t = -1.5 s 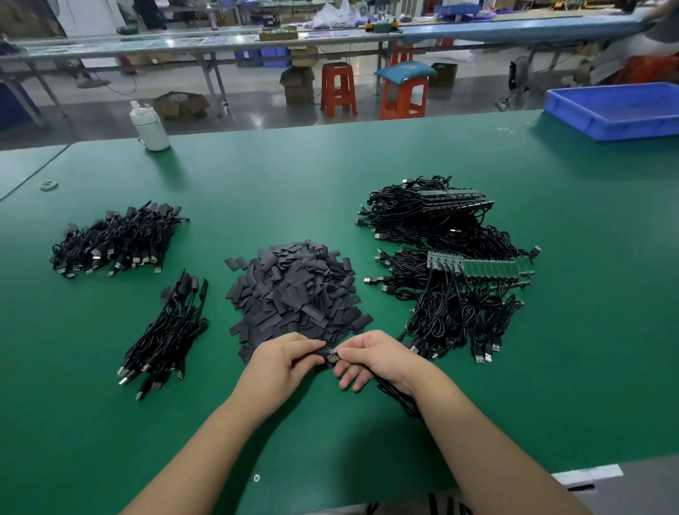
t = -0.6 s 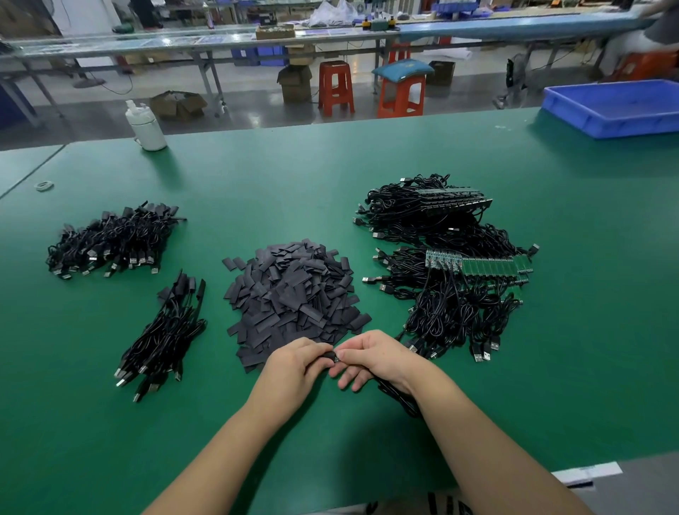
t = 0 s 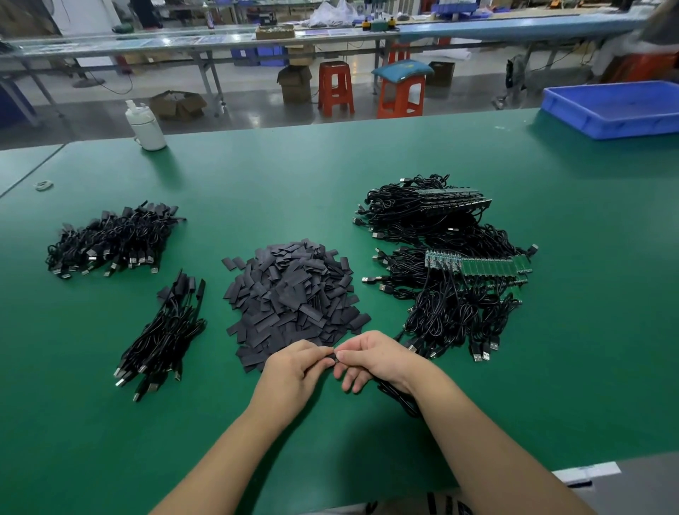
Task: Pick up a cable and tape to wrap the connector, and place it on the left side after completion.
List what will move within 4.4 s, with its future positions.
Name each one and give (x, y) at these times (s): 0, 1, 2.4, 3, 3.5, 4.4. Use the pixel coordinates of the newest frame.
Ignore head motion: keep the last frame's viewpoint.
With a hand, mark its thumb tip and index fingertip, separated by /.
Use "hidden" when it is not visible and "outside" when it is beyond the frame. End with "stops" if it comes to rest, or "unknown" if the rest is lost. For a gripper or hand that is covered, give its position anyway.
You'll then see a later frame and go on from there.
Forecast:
black USB cable: (395, 392) (393, 395) (393, 396) (386, 388) (335, 358) (188, 315)
flat black wrapping sleeve: (330, 357) (333, 358) (333, 358) (334, 320) (323, 260) (204, 289)
left hand: (332, 359)/(336, 349) (319, 362)/(329, 345) (312, 363)/(328, 344) (326, 344)/(320, 319) (331, 344)/(329, 335) (196, 325)/(184, 328)
right hand: (335, 354)/(330, 361) (339, 359)/(324, 357) (338, 357)/(322, 352) (337, 330)/(326, 332) (322, 278)/(311, 273) (438, 253)/(441, 228)

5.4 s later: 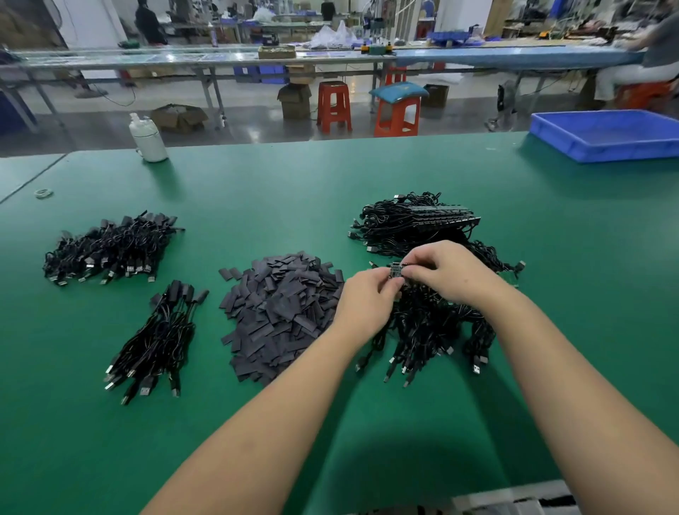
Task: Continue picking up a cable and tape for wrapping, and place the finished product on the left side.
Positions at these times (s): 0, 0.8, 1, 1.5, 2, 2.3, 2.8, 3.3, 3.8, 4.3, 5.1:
black USB cable: (390, 319) (341, 310) (361, 317) (381, 375) (377, 393) (378, 397) stops
bunch of black cables joined by circuit boards: (422, 324) (436, 322) (437, 324) (435, 316) stops
flat black wrapping sleeve: hidden hidden hidden hidden (304, 342) (310, 347) (312, 350) (314, 350) (310, 349) (311, 350) (310, 355)
left hand: (398, 278)/(397, 291) (352, 263)/(354, 271) (353, 277)/(348, 276) (308, 307)/(311, 322) (305, 341)/(301, 334) (309, 350)/(312, 338) (313, 351)/(314, 337) (307, 365)/(317, 350) (310, 352)/(316, 337) (312, 349)/(316, 336) (311, 357)/(311, 343)
right hand: (401, 270)/(400, 275) (423, 263)/(423, 271) (415, 254)/(414, 236) (334, 320)/(329, 336) (336, 343)/(330, 342) (335, 347)/(328, 349) (335, 347)/(330, 351) (337, 348)/(331, 352) (335, 349)/(330, 354) stops

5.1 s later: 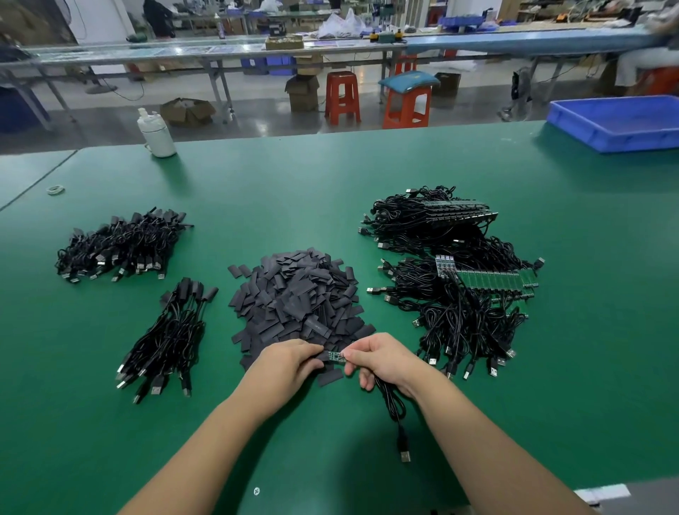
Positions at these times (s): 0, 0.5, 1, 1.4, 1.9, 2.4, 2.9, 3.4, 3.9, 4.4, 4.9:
black USB cable: (392, 401) (391, 401) (393, 402) (393, 403) (394, 404) (393, 404) (385, 403) (382, 404) (387, 404) (343, 378) (174, 323)
bunch of black cables joined by circuit boards: (451, 316) (451, 316) (451, 316) (451, 316) (451, 316) (451, 316) (451, 316) (451, 316) (451, 316) (451, 316) (436, 327)
flat black wrapping sleeve: (321, 356) (324, 354) (337, 358) (338, 359) (338, 358) (340, 355) (341, 355) (344, 354) (348, 349) (328, 308) (223, 278)
left hand: (322, 358)/(323, 344) (324, 355)/(323, 344) (338, 356)/(343, 344) (338, 355)/(341, 347) (337, 356)/(339, 354) (334, 359)/(342, 349) (338, 357)/(341, 348) (340, 357)/(340, 349) (337, 360)/(350, 343) (340, 350)/(348, 344) (218, 304)/(215, 301)
right hand: (343, 353)/(341, 360) (342, 353)/(338, 357) (343, 354)/(338, 358) (344, 356)/(339, 360) (346, 360)/(339, 358) (345, 360)/(339, 352) (351, 361)/(346, 354) (351, 359)/(349, 355) (350, 352)/(349, 350) (329, 320)/(330, 317) (422, 253)/(423, 245)

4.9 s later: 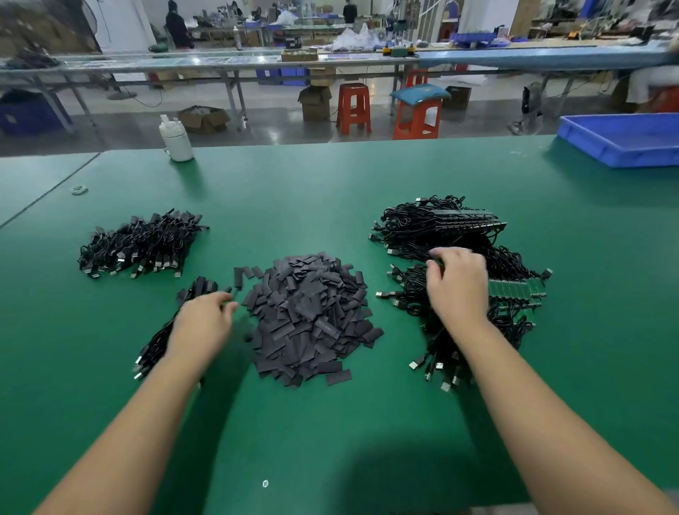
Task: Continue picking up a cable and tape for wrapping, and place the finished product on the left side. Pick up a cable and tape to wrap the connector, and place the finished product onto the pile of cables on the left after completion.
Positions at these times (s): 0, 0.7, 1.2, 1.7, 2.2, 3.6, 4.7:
black USB cable: hidden hidden (405, 325) (379, 292) (358, 306) (398, 396) (401, 399)
bunch of black cables joined by circuit boards: (443, 331) (438, 327) (434, 332) (437, 318) (447, 322) (438, 326) (438, 326)
left hand: (233, 302)/(230, 299) (326, 306)/(327, 287) (390, 291)/(396, 301) (358, 261)/(366, 268) (351, 274)/(351, 280) (335, 349)/(334, 348) (326, 357)/(334, 350)
right hand: (431, 259)/(433, 251) (401, 276)/(399, 275) (390, 276)/(391, 278) (415, 254)/(412, 257) (432, 271)/(439, 254) (354, 348)/(348, 346) (355, 359)/(347, 359)

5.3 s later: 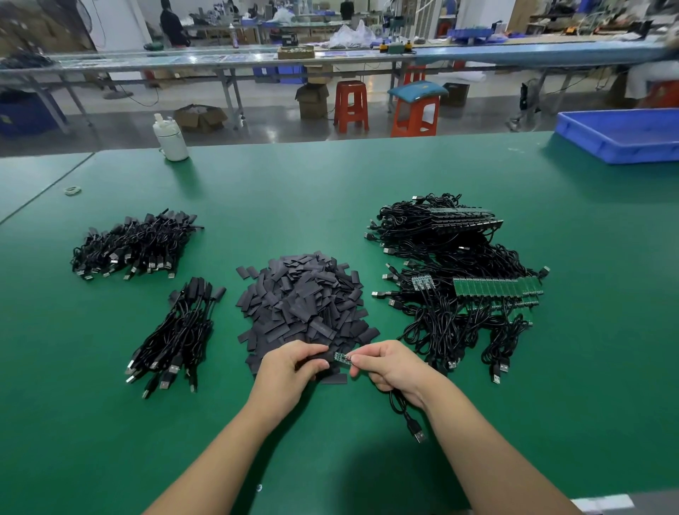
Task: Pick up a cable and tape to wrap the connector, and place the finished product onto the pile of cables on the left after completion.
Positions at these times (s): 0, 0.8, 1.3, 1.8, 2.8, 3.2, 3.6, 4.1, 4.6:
black USB cable: (398, 401) (399, 404) (399, 407) (400, 408) (399, 407) (399, 408) (399, 409) (399, 406) (349, 344)
flat black wrapping sleeve: (324, 357) (335, 373) (337, 367) (340, 369) (339, 372) (342, 371) (343, 370) (343, 363) (352, 284)
left hand: (326, 363)/(330, 348) (341, 376)/(343, 361) (339, 368)/(344, 360) (344, 368)/(348, 362) (342, 372)/(341, 365) (340, 373)/(342, 364) (339, 374)/(343, 362) (340, 357)/(339, 324) (343, 356)/(347, 348)
right hand: (351, 360)/(345, 361) (347, 368)/(340, 370) (346, 368)/(340, 372) (347, 367)/(340, 373) (347, 371)/(339, 374) (347, 372)/(339, 374) (349, 372)/(339, 376) (349, 364)/(340, 369) (348, 305)/(340, 303)

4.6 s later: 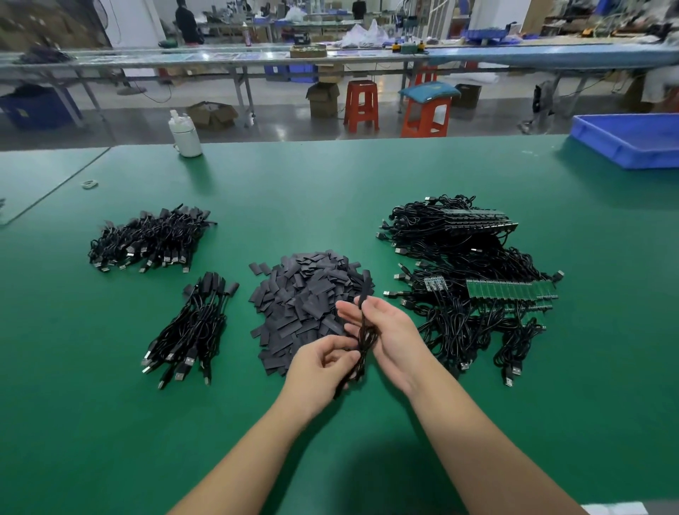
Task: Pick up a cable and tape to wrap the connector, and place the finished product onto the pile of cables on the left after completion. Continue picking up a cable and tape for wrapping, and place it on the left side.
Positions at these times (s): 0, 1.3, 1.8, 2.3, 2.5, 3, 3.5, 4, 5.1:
black USB cable: (363, 342) (229, 304) (206, 319) hidden hidden hidden hidden hidden hidden
bunch of black cables joined by circuit boards: (446, 327) (439, 329) (442, 328) (445, 331) (446, 332) (429, 373) (429, 370) (425, 370) (422, 373)
flat black wrapping sleeve: (367, 282) (236, 264) (230, 289) hidden hidden hidden hidden hidden hidden
left hand: (357, 354)/(361, 346) (237, 302)/(236, 300) (213, 309)/(208, 300) (315, 318)/(318, 310) (335, 320)/(340, 312) (392, 328)/(388, 319) (393, 309)/(392, 290) (395, 312)/(394, 318) (403, 309)/(402, 318)
right hand: (362, 304)/(354, 302) (424, 300)/(419, 294) (447, 313)/(462, 289) (453, 318)/(475, 295) (451, 316)/(469, 292) (429, 334)/(403, 332) (396, 328)/(395, 314) (397, 318)/(402, 316) (411, 318)/(411, 317)

